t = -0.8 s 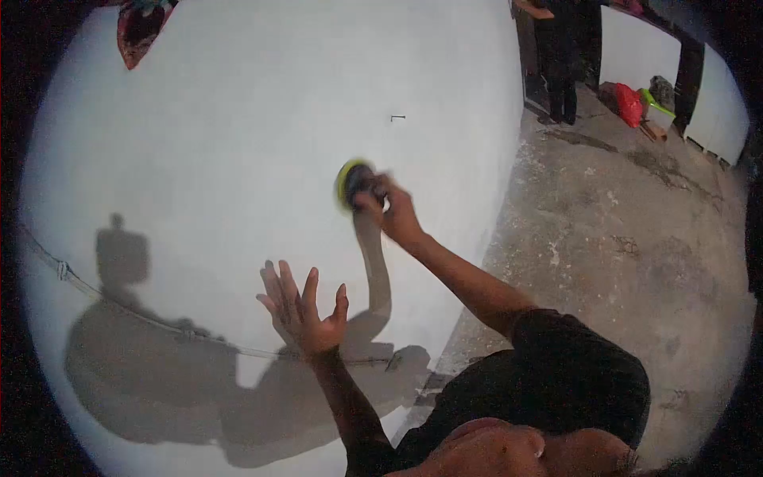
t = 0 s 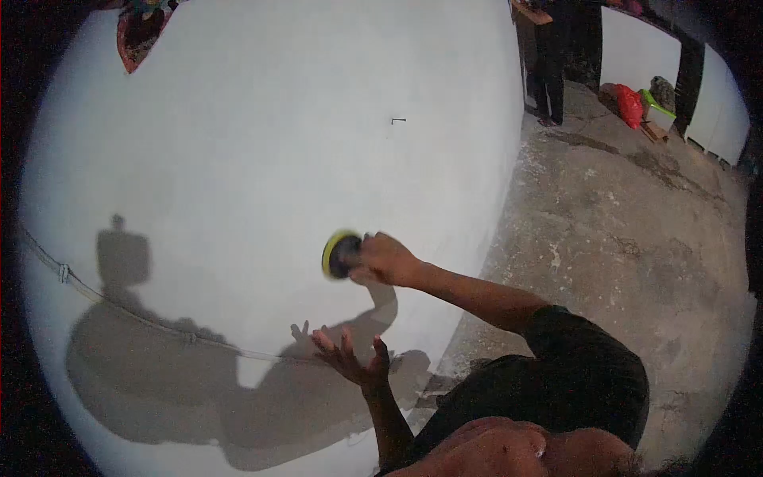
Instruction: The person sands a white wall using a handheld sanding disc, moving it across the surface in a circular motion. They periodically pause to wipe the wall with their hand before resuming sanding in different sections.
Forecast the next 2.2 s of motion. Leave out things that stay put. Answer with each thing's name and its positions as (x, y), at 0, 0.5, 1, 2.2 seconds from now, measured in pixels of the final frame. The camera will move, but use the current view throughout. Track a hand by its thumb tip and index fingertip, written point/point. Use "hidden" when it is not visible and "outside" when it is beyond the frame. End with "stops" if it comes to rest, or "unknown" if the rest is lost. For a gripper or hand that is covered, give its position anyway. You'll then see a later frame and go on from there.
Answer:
yellow and black sanding disc: (342, 254) (369, 198) (360, 237) (505, 208)
left hand: (375, 335)/(344, 329) (370, 341)/(344, 335) (368, 345)/(343, 336) (387, 383)/(374, 372)
right hand: (354, 275)/(346, 258) (372, 211)/(375, 205) (370, 256)/(364, 239) (506, 214)/(502, 223)

